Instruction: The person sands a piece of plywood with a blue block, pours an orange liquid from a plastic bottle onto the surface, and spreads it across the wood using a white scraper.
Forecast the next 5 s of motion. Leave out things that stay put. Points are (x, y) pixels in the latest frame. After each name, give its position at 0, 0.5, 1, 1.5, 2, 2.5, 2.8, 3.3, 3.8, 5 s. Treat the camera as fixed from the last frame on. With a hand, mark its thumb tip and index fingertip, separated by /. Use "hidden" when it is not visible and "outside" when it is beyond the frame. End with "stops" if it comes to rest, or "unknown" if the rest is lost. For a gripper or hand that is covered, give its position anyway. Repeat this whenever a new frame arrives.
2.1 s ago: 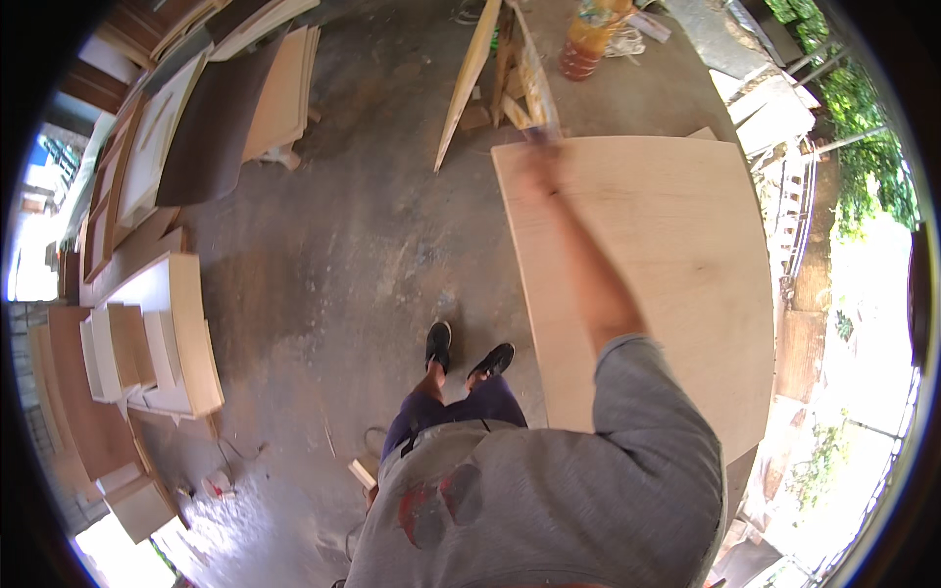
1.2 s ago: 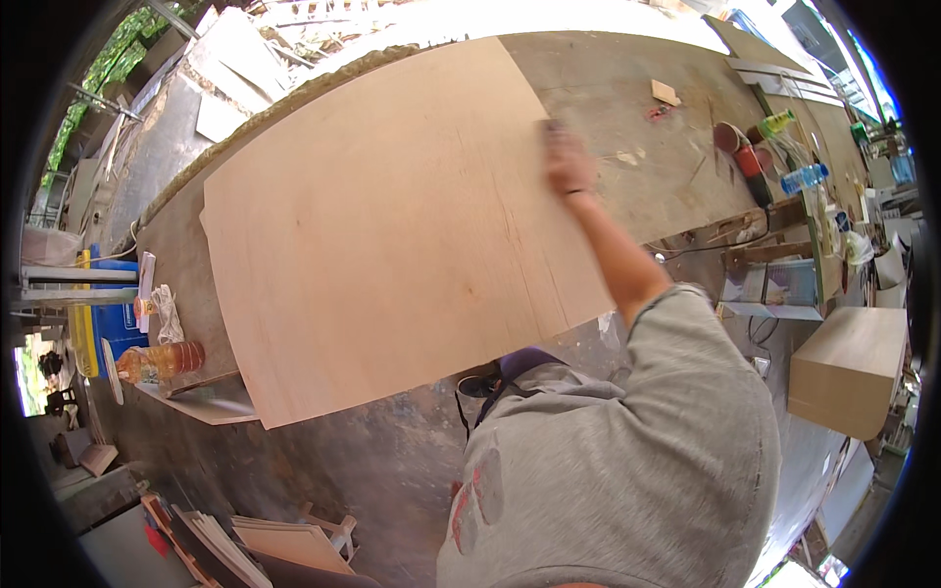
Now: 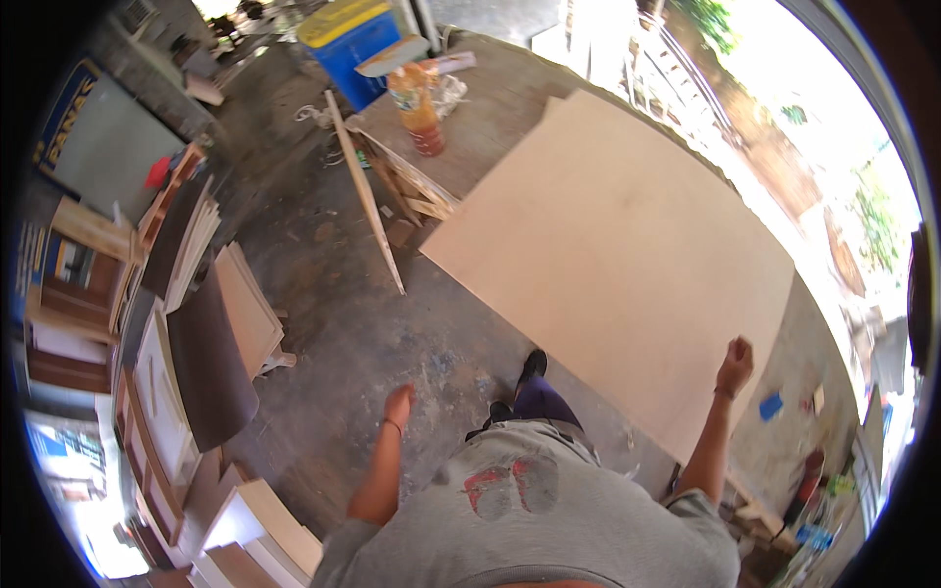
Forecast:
plastic bottle of orange liquid: (416, 110) (416, 110) (423, 101) (486, 82) (606, 314) (632, 240) (639, 143) (657, 136) (703, 136) (599, 114)
white scraper: (393, 57) (393, 57) (401, 54) (512, 21) (707, 340) (709, 537) (604, 546) (517, 516) (562, 525) (719, 179)
left hand: (407, 384)/(414, 390) (438, 153)/(404, 145) (444, 109)/(407, 95) (492, 105)/(490, 62) (570, 326)/(614, 291) (611, 258)/(636, 226) (614, 156)/(624, 132) (635, 141)/(642, 125) (677, 131)/(691, 111) (575, 145)/(586, 105)
right hand: (731, 341)/(736, 337) (600, 320)/(604, 316) (566, 436)/(594, 419) (538, 459)/(542, 466) (642, 385)/(675, 388) (690, 558)/(692, 569) (593, 555)/(590, 566) (512, 518)/(514, 522) (551, 529)/(554, 533) (731, 201)/(721, 192)

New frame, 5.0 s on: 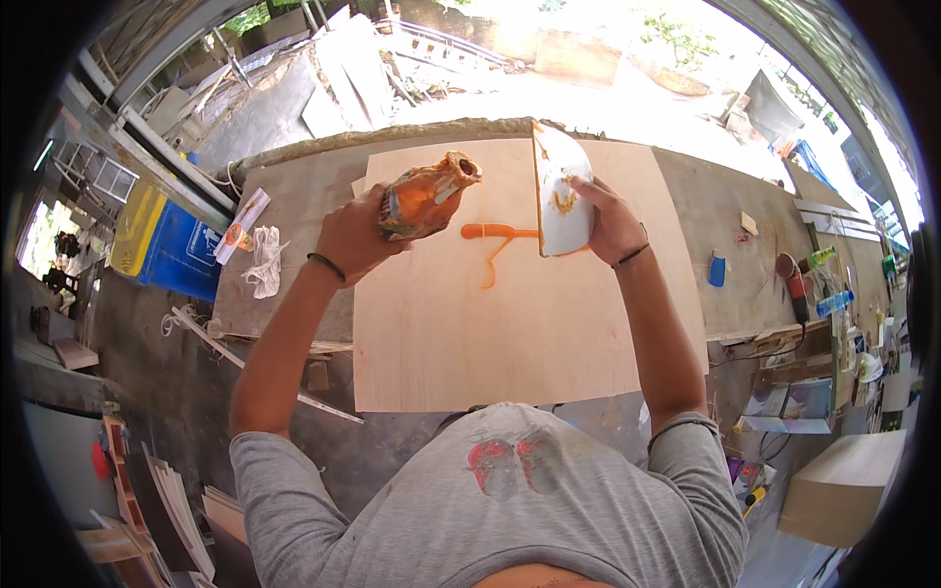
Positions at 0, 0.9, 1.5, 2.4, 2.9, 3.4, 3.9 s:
plastic bottle of orange liquid: (412, 206) (273, 247) (271, 260) stops
white scraper: (562, 191) (548, 245) (496, 241) (372, 202) (351, 184) (394, 181) (380, 123)
left hand: (409, 242)/(393, 194) (294, 243)/(255, 251) (369, 300)/(333, 307) (389, 303)/(363, 303) stops
right hand: (578, 184)/(561, 175) (571, 227)/(565, 226) (504, 224)/(492, 214) (381, 191)/(367, 178) (355, 176)/(344, 162) (404, 169)/(392, 156) (388, 125)/(387, 107)

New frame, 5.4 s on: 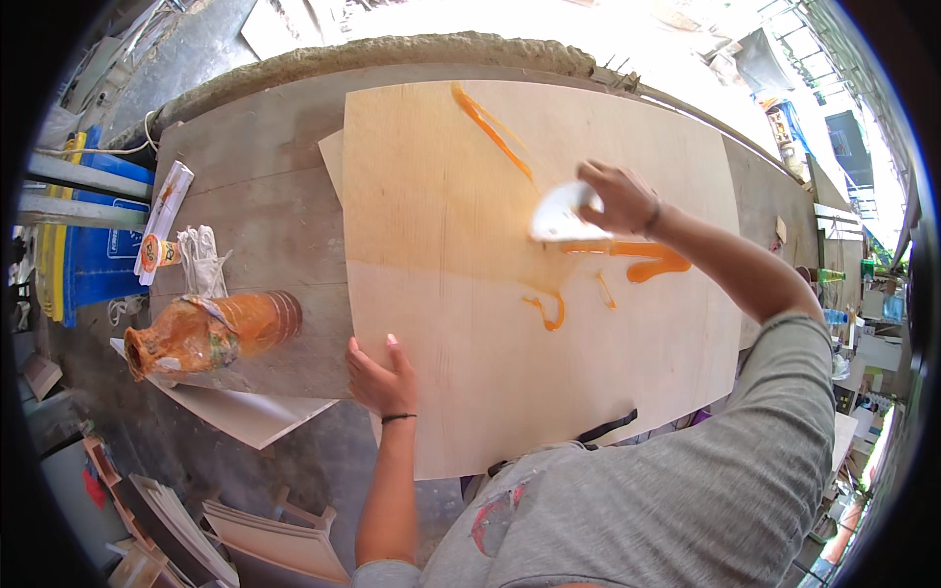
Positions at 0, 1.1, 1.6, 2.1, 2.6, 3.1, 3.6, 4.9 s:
white scraper: (568, 215) (588, 253) (527, 44) (617, 224) (572, 36) (622, 183) (636, 77) (664, 149)
left hand: (390, 337)/(353, 338) (371, 333)/(336, 336) (374, 336)/(339, 340) (371, 336)/(336, 341) (365, 337)/(330, 343) (368, 339)/(335, 343) (362, 337)/(329, 342) (347, 346)/(320, 351)
right hand: (582, 197)/(580, 171) (606, 238)/(600, 211) (536, 41)/(536, 19) (635, 216)/(632, 192) (581, 42)/(588, 19) (636, 177)/(639, 154) (643, 86)/(654, 65) (676, 146)/(679, 125)

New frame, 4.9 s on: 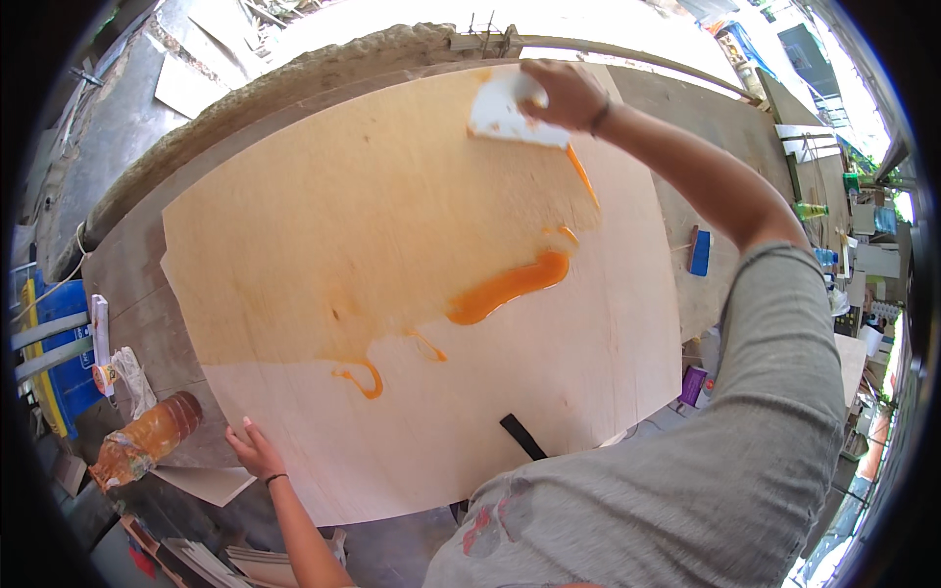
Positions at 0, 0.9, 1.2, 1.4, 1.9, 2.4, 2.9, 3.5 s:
white scraper: (510, 113) (562, 228) (549, 128) (558, 55) (565, 155) (633, 43) (598, 185) (649, 79)
right hand: (525, 103)/(525, 73) (580, 216)/(586, 184) (562, 123)/(569, 96) (565, 53)/(581, 31) (582, 150)/(588, 114) (636, 46)/(654, 38) (612, 196)/(628, 162) (651, 82)/(667, 71)

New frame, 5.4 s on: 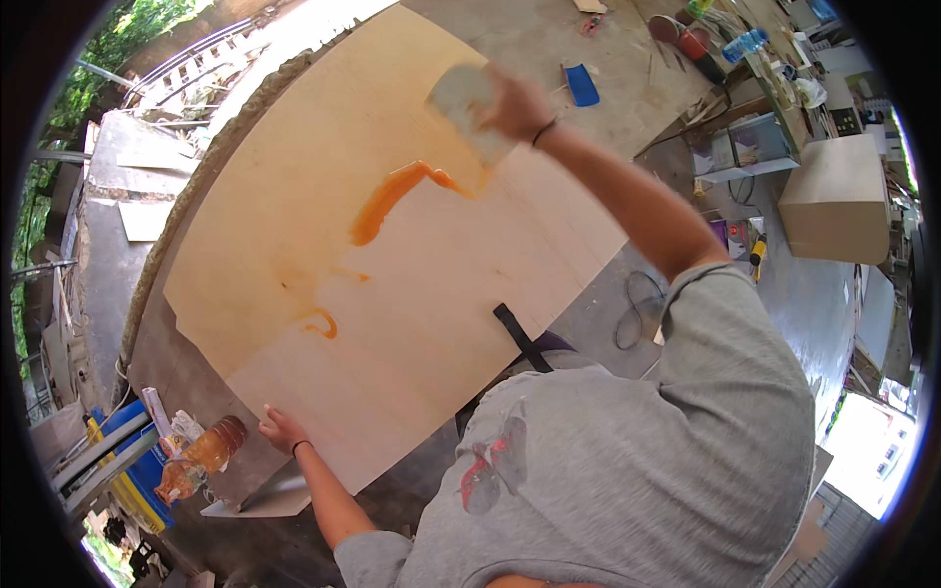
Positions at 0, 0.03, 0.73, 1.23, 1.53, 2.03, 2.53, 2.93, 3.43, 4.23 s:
white scraper: (469, 109) (455, 140) (479, 188) (476, 196) (592, 144) (542, 200) (550, 213) (611, 271) (502, 67) (582, 185)
left hand: (266, 405)/(261, 423) (266, 407)/(262, 424) (263, 399)/(258, 416) (262, 393)/(255, 411) (262, 392)/(255, 410) (262, 391)/(255, 408) (263, 385)/(256, 403) (268, 387)/(261, 403) (325, 424)/(303, 438) (343, 439)/(323, 451)
right hand: (484, 105)/(496, 76) (465, 139)/(475, 105) (492, 181)/(501, 147) (486, 202)/(495, 158) (600, 137)/(616, 116) (548, 199)/(569, 169) (550, 220)/(576, 191) (620, 266)/(651, 231) (516, 61)/(510, 46) (616, 186)/(595, 189)

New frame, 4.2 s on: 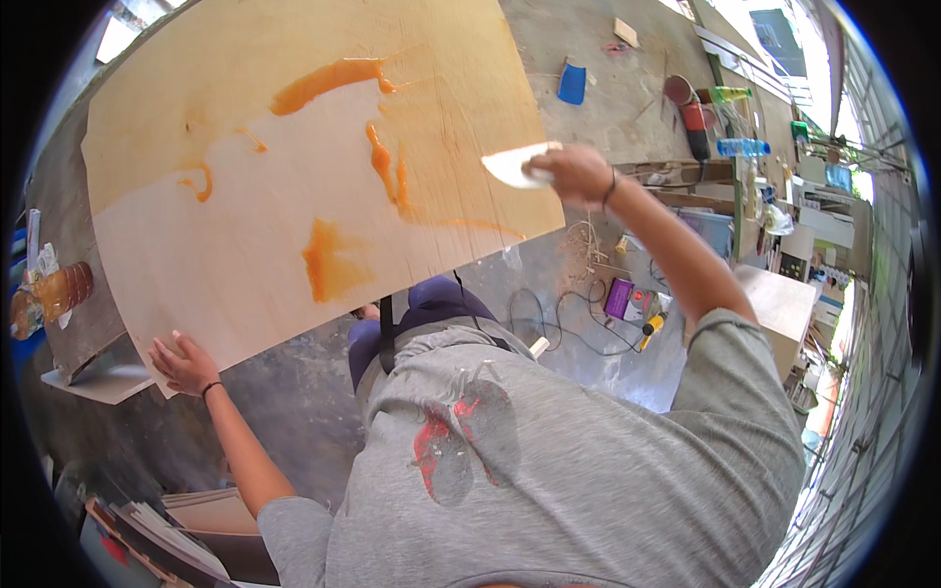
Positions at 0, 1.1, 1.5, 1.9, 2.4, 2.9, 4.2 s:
white scraper: (519, 165) (494, 235) (397, 53) (463, 42) (240, 125) (424, 78) (179, 164)
left hand: (176, 331)/(153, 339) (183, 318)/(160, 326) (184, 318)/(160, 327) (188, 318)/(163, 326) (190, 320)/(165, 328) (170, 343)/(155, 353) (197, 375)/(200, 360)
right hand: (553, 181)/(530, 174) (535, 252)/(498, 240) (435, 80)/(413, 58) (460, 37)/(459, 37) (282, 107)/(255, 117) (406, 76)/(421, 73) (171, 168)/(176, 159)

